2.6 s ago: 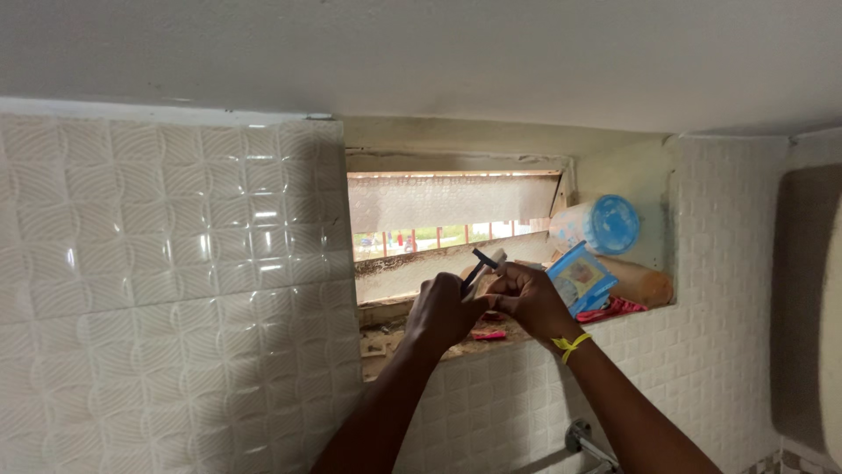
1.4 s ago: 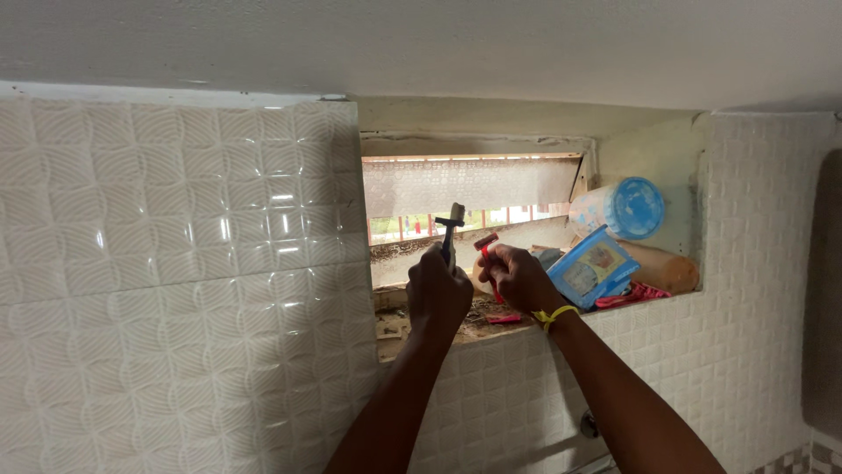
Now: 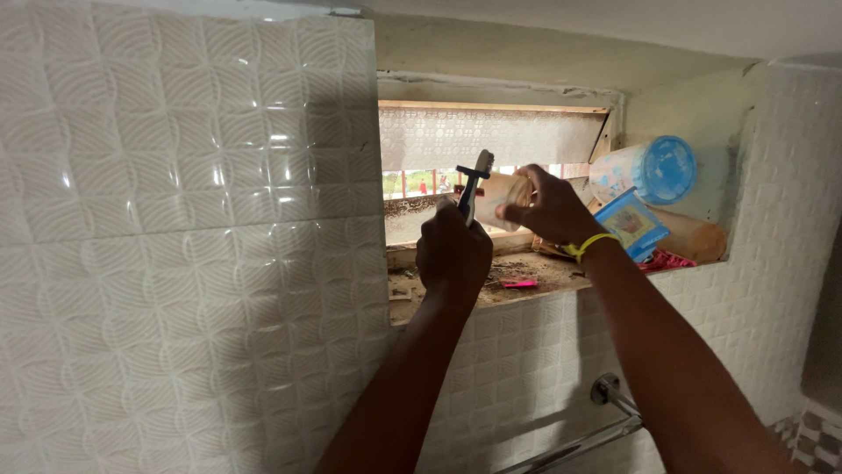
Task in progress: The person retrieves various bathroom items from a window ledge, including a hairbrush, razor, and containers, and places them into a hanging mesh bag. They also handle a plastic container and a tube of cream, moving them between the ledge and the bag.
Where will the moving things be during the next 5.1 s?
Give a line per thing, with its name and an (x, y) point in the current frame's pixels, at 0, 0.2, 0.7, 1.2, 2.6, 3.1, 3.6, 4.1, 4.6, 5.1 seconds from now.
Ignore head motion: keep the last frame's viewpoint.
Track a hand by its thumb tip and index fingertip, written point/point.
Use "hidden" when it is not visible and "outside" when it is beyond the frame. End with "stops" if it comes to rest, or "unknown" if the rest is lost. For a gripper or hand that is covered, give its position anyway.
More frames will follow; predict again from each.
dark blue razor and toothbrush bunch: (470, 188) (464, 182) (468, 193) (478, 197) (498, 212) (496, 211) (490, 203) (482, 199) (481, 188) (491, 191)
red razor: (464, 192) (468, 195) (477, 201) (484, 201) hidden hidden (493, 215) (484, 203) (472, 188) (479, 192)
small translucent jar with beige lid: (500, 201) (499, 217) (505, 217) (514, 255) (496, 266) (497, 265) (491, 240) (478, 220) (451, 185) (461, 189)
blue plastic basket: (629, 226) (629, 226) (629, 226) (629, 226) (629, 226) (591, 207) (585, 193) (566, 205) (492, 242) (429, 232)
left hand: (467, 220)/(453, 214) (472, 205)/(454, 211) (513, 214)/(474, 241) (491, 230)/(477, 242) (509, 248)/(483, 234) (510, 246)/(482, 234) (501, 231)/(469, 220) (490, 220)/(460, 209) (487, 192)/(456, 181) (496, 202)/(463, 192)
right hand: (496, 213)/(518, 177) (503, 199)/(514, 194) (500, 248)/(495, 183) (508, 270)/(504, 224) (557, 227)/(569, 189) (582, 223)/(619, 183) (616, 176)/(612, 199) (595, 191)/(595, 206) (480, 241)/(499, 221) (532, 233)/(537, 210)

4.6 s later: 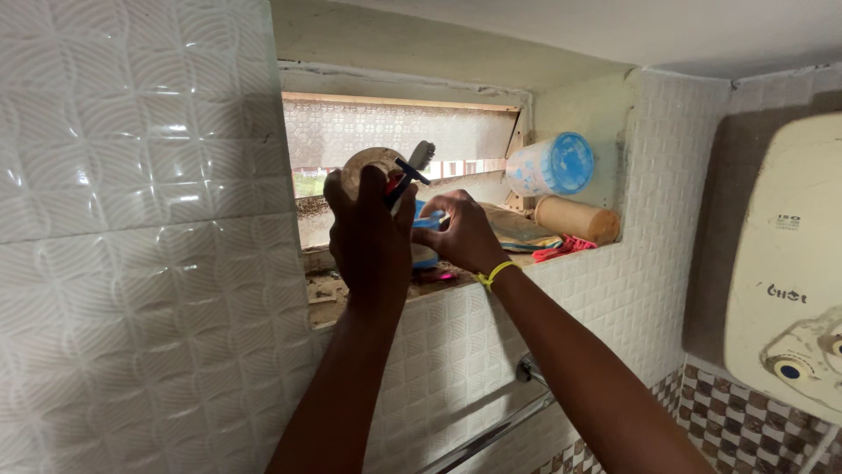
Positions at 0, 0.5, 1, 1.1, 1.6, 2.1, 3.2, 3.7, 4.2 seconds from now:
dark blue razor and toothbrush bunch: (404, 180) (415, 184) (413, 186) (412, 187) (419, 188) (436, 195) (580, 266) outside outside
red razor: (395, 180) (403, 185) (402, 186) (403, 187) (408, 187) (425, 191) hidden hidden outside
small translucent jar with beige lid: (372, 178) (383, 183) (381, 184) (382, 185) (387, 183) (416, 177) (573, 278) outside outside
blue plastic basket: (422, 237) (358, 231) (358, 231) (358, 231) (358, 231) (358, 231) (358, 231) (358, 231) hidden
crumpled red and yellow packet: (516, 230) (516, 230) (479, 227) (480, 226) (478, 220) (499, 148) (645, 337) outside outside
left hand: (411, 185)/(377, 174) (420, 195)/(387, 185) (420, 196)/(384, 188) (420, 196)/(386, 188) (425, 196)/(391, 182) (449, 206)/(421, 189) (610, 298)/(571, 255) outside/(667, 465) outside
right hand: (409, 237)/(427, 215) (460, 226)/(463, 202) (478, 257)/(487, 217) (485, 254)/(493, 217) (485, 201)/(487, 197) (547, 140)/(553, 159) (634, 254)/(592, 233) (674, 450)/(635, 435) outside

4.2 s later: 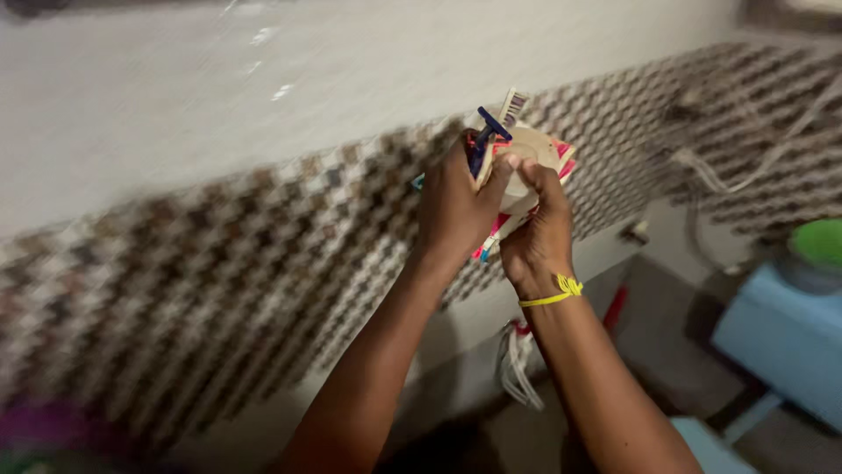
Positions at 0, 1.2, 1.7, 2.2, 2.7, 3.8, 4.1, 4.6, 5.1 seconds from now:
dark blue razor and toothbrush bunch: (485, 137) (286, 458) (293, 448) (300, 438) (303, 441) hidden hidden hidden hidden
red razor: (472, 145) (294, 435) hidden hidden hidden hidden hidden hidden hidden
small translucent jar with beige lid: (521, 165) (354, 378) (351, 386) (345, 390) (345, 388) (351, 392) stops
crumpled red and yellow packet: (537, 178) (344, 346) (348, 352) (342, 351) (338, 349) (347, 355) stops
left hand: (509, 154)/(493, 142) (301, 428)/(294, 430) (312, 436)/(299, 437) (316, 428)/(297, 424) (321, 431)/(279, 422) (301, 439)/(293, 420) (293, 439)/(283, 425) (279, 436)/(267, 421) (305, 442)/(294, 427)
right hand: (531, 164)/(517, 156) (362, 393)/(363, 351) (353, 401)/(363, 359) (346, 406)/(359, 359) (345, 405)/(357, 359) (349, 410)/(362, 362) (342, 413)/(356, 367) stops

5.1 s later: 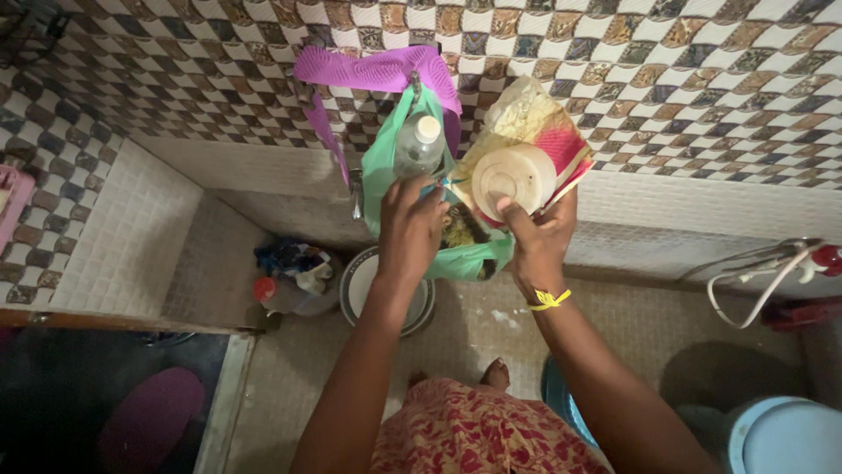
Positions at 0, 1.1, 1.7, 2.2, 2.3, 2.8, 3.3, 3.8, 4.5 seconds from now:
small translucent jar with beige lid: (513, 183) (461, 183) (450, 184) (418, 181) (413, 182) (392, 200) (447, 252) (453, 269) (430, 279)
crumpled red and yellow packet: (531, 134) (507, 163) (514, 181) (500, 190) (490, 189) (482, 187) (487, 201) (486, 219) (482, 210)
left hand: (445, 206)/(441, 185) (488, 210)/(431, 150) (471, 200)/(425, 166) (427, 187)/(408, 176) (421, 186)/(405, 175) (396, 203)/(393, 194) (449, 270)/(440, 230) (453, 286)/(441, 247) (434, 303)/(421, 256)
right hand: (502, 198)/(539, 158) (520, 187)/(513, 176) (549, 182)/(543, 174) (543, 184)/(530, 176) (535, 188)/(522, 174) (498, 189)/(508, 176) (515, 189)/(503, 168) (518, 189)/(500, 186) (521, 189)/(515, 180)

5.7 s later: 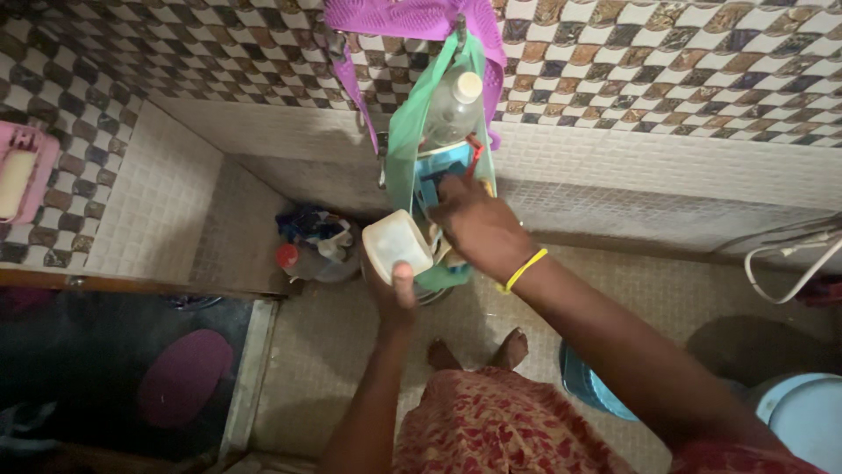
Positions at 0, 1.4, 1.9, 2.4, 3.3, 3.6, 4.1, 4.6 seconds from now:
small translucent jar with beige lid: (397, 246) (387, 239) (397, 242) (412, 231) (467, 225) (427, 225) (65, 56) outside
left hand: (404, 272)/(379, 230) (393, 261)/(365, 230) (404, 261)/(367, 232) (440, 242)/(392, 218) (513, 257)/(436, 206) (473, 243)/(394, 209) (150, 86)/outside outside
right hand: (443, 228)/(425, 215) (419, 248)/(405, 220) (428, 261)/(422, 259) (456, 254)/(433, 215) (499, 226)/(483, 202) (454, 248)/(451, 197) (121, 77)/(107, 3) outside

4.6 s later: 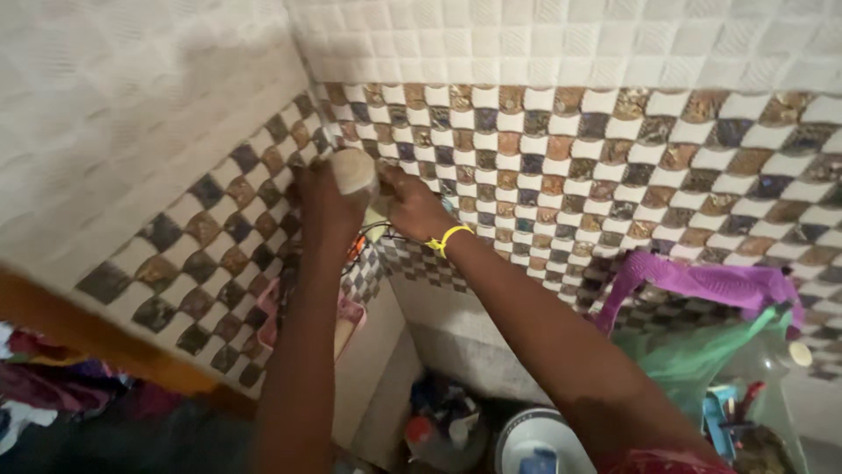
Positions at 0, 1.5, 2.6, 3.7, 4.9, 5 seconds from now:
left hand: (366, 192)/(331, 166) outside outside outside outside outside
right hand: (378, 203)/(372, 170) outside outside outside outside outside

